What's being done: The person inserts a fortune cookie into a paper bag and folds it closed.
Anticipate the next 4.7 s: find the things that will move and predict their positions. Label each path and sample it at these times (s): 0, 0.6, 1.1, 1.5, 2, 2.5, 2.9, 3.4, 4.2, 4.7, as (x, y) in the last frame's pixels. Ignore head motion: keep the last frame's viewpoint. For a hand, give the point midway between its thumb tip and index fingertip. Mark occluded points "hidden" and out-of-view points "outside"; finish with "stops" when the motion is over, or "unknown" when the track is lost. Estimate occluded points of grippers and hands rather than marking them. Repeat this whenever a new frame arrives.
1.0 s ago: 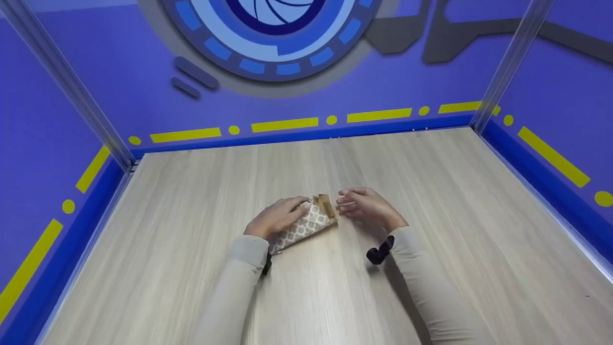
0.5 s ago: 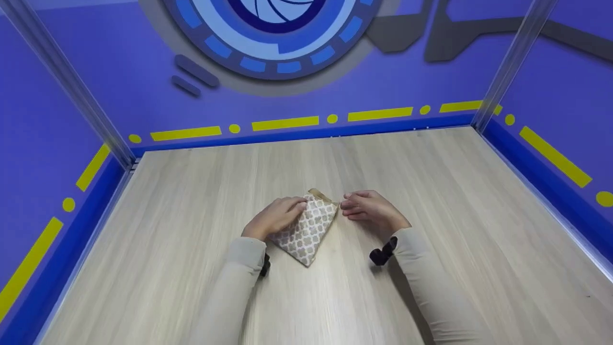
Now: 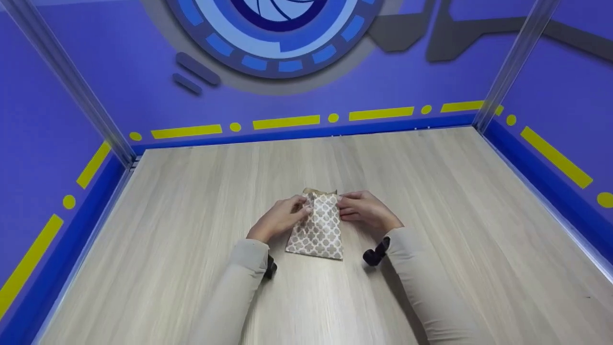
left hand: (312, 207) (306, 198) (307, 191) (309, 191) (311, 195) (310, 195) (309, 196) (307, 198) (306, 205) (307, 207)
right hand: (341, 203) (337, 201) (340, 193) (337, 191) (332, 193) (336, 191) (336, 193) (340, 195) (341, 201) (338, 202)

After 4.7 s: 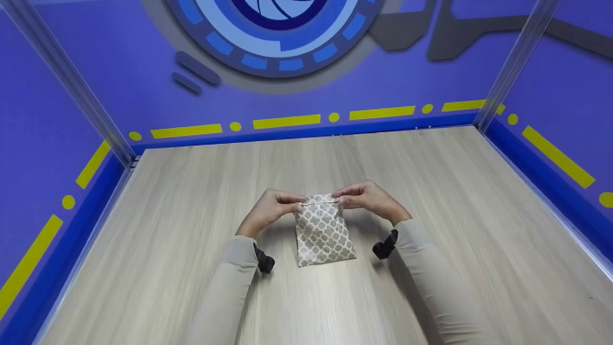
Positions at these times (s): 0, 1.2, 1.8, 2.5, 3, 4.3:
right hand: (339, 202) (328, 204) (325, 207) (328, 204) (335, 203) (345, 198)

